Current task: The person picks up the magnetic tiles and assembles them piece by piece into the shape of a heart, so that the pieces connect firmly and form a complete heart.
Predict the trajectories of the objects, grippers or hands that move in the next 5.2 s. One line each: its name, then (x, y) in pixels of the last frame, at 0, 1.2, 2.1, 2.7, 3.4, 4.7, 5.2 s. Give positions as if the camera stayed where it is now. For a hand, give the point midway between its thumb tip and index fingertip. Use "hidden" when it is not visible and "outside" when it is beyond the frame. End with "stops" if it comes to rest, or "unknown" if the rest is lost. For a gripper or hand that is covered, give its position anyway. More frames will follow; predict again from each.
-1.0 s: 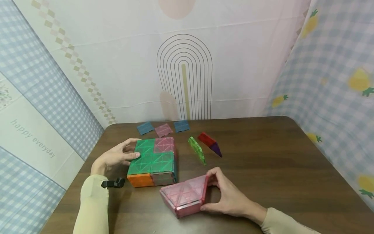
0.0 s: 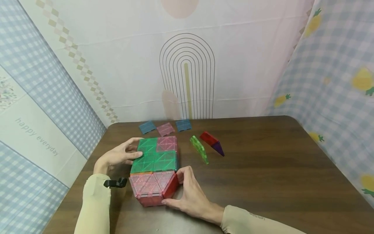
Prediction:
lime green trapezoid tile panel: (199, 150) (199, 150) (199, 150) (223, 171) (231, 183) stops
blue square magnetic tile: (147, 127) (148, 128) (122, 152) (119, 155) (125, 127) (214, 174) (214, 174)
left hand: (144, 146) (143, 135) (124, 160) (123, 154) (128, 127) (217, 175) (217, 174)
right hand: (171, 187) (205, 159) (207, 160) (237, 174) (244, 181) (245, 186) (248, 163)

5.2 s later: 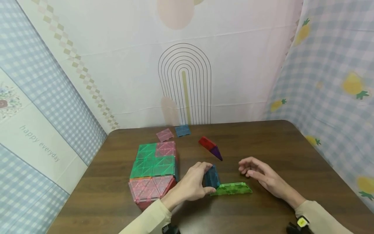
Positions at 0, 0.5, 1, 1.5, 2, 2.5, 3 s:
red and purple trapezoid tile panel: (210, 147) (210, 147) (211, 146) (224, 158) (225, 166) stops
left hand: (215, 178) (212, 176) (211, 176) (211, 176) (212, 176) (212, 174) (175, 139)
right hand: (245, 166) (223, 151) (221, 150) (236, 157) (234, 164) stops

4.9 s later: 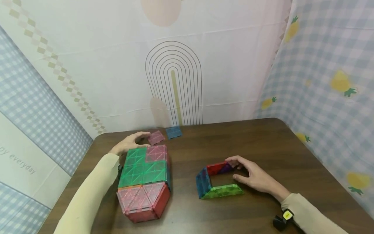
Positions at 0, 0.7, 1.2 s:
pink square magnetic tile: (155, 138) (134, 142) (120, 155)
left hand: (151, 140) (132, 148) (122, 158)

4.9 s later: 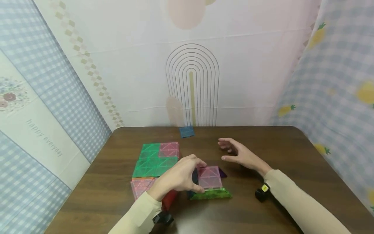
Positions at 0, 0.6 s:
right hand: (222, 148) (202, 136)

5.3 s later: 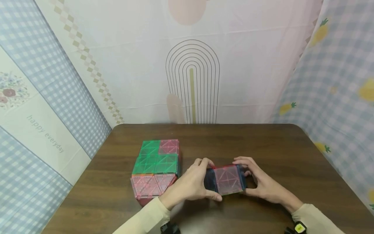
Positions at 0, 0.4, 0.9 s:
pink square magnetic tile: (228, 180) (230, 185) (231, 190)
left hand: (219, 181) (218, 179) (199, 160)

